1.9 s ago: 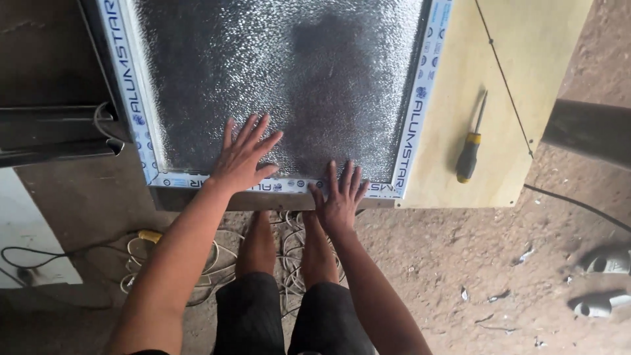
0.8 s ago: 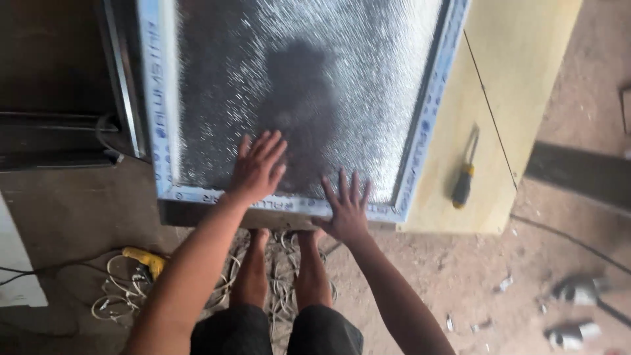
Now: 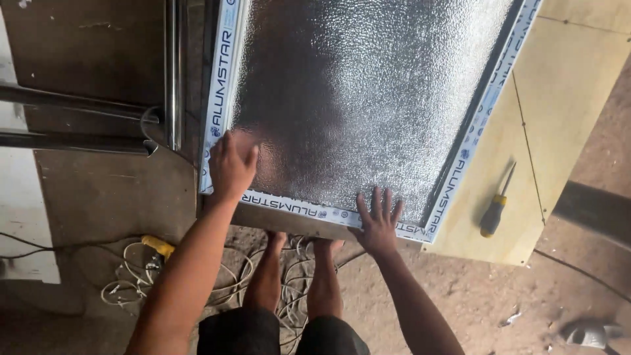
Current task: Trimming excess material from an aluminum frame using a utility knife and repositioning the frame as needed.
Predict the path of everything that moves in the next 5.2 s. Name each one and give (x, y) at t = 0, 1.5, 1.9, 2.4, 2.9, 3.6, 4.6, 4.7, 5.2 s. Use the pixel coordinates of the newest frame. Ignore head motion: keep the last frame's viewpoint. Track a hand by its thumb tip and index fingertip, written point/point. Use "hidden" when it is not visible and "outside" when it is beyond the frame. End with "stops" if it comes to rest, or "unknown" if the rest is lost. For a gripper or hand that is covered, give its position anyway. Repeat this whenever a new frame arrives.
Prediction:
screwdriver with black and yellow handle: (500, 200) (498, 203) (371, 244) (352, 226) (351, 220) (352, 216) (352, 214) (356, 211) (484, 209)
left hand: (257, 143)/(235, 130) (311, 218)/(328, 200) (312, 221)/(331, 196) (315, 213)/(329, 196) (317, 213)/(332, 193) (317, 212)/(336, 192) (318, 212)/(335, 190) (318, 211)/(335, 187) (320, 200)/(333, 180)
right hand: (349, 224)/(357, 190) (491, 214)/(499, 214) (375, 255)/(375, 247) (351, 242)/(353, 230) (350, 231)/(352, 220) (350, 228)/(352, 220) (352, 222)/(352, 217) (357, 223)/(357, 219) (473, 217)/(490, 216)

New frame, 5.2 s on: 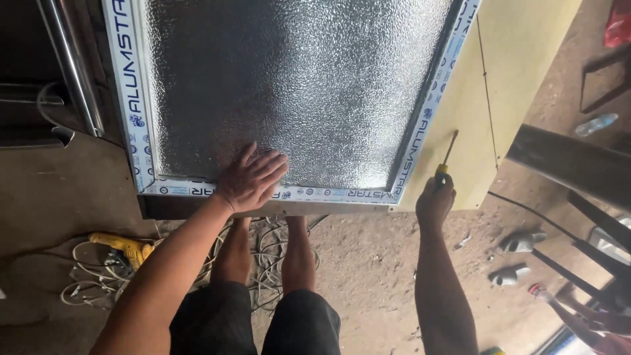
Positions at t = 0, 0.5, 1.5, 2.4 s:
screwdriver with black and yellow handle: (442, 171) (430, 163) stops
embossed silver metal sheet: (291, 84) (291, 84) (302, 76) (290, 91)
left hand: (277, 188)/(288, 166) (278, 201)/(282, 177) (274, 199)/(278, 185) (276, 199)/(276, 177)
right hand: (432, 180)/(447, 176) (359, 181)/(380, 164) (305, 199)/(306, 178) (297, 168)/(336, 138)

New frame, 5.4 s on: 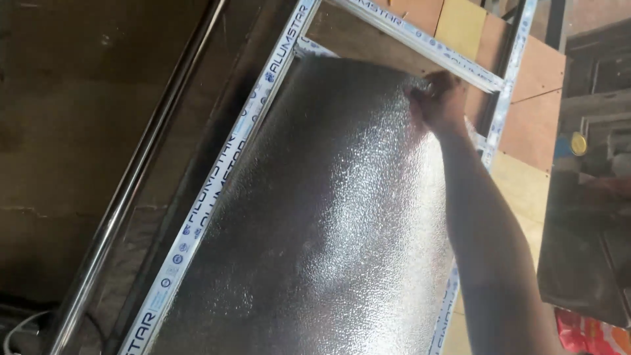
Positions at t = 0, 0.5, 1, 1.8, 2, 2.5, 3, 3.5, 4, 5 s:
embossed silver metal sheet: (330, 242) (317, 242) outside stops
right hand: (411, 95)/(424, 85) (386, 227)/(419, 209) outside outside outside outside outside outside outside outside

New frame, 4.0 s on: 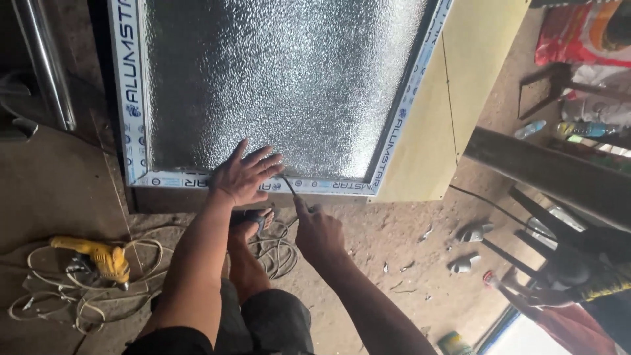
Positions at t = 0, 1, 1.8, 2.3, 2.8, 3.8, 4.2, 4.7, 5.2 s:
screwdriver with black and yellow handle: (298, 200) (320, 207) (290, 174) (241, 192) (153, 183) outside outside outside outside
right hand: (307, 227)/(295, 200) (316, 234)/(323, 211) (273, 173)/(282, 185) (217, 193)/(232, 207) (123, 184)/(154, 203) outside outside outside outside

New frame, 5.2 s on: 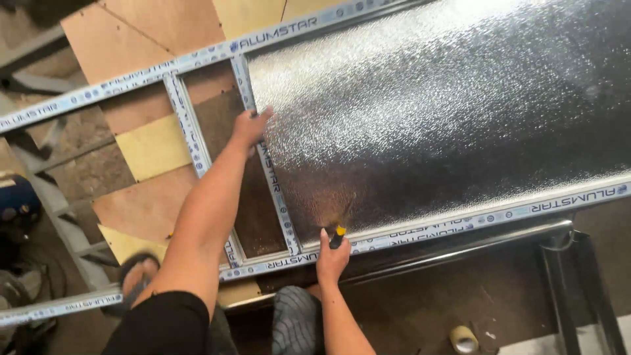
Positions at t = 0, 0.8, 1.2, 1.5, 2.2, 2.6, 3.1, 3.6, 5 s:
screwdriver with black and yellow handle: (340, 231) (350, 225) (333, 215) (322, 212) (327, 211) (401, 298) outside outside outside
embossed silver metal sheet: (449, 113) (408, 127) (407, 121) (414, 114) (419, 107) (401, 103) stops
left hand: (277, 112)/(259, 112) (273, 102)/(261, 87) (276, 103)/(247, 89) (275, 103)/(250, 85) (291, 163)/(294, 122) (334, 192)/(319, 144) (412, 181)/(368, 144) (441, 140)/(386, 132) (578, 102)/(574, 49)
right hand: (324, 230)/(332, 241) (326, 215)/(351, 231) (304, 198)/(335, 228) (296, 198)/(324, 225) (303, 200)/(327, 221) (388, 298)/(391, 296) outside/(621, 279) outside outside

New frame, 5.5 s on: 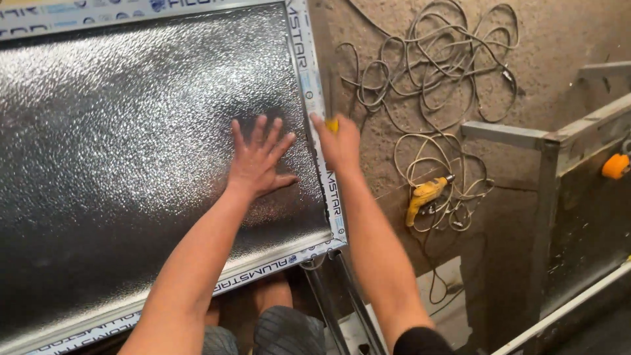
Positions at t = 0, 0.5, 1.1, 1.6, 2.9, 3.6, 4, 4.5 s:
screwdriver with black and yellow handle: (332, 125) (326, 231) (346, 229) hidden (325, 242) (340, 190) (337, 181) (335, 180)
left hand: (297, 178)/(296, 132) (293, 172)/(295, 134) (314, 168)/(313, 133) unknown
right hand: (312, 124)/(325, 136) (309, 223)/(319, 235) (328, 230)/(339, 233) (323, 208)/(331, 206) (316, 226)/(319, 234) (331, 182)/(338, 186) (317, 173)/(336, 181) (317, 172)/(335, 182)

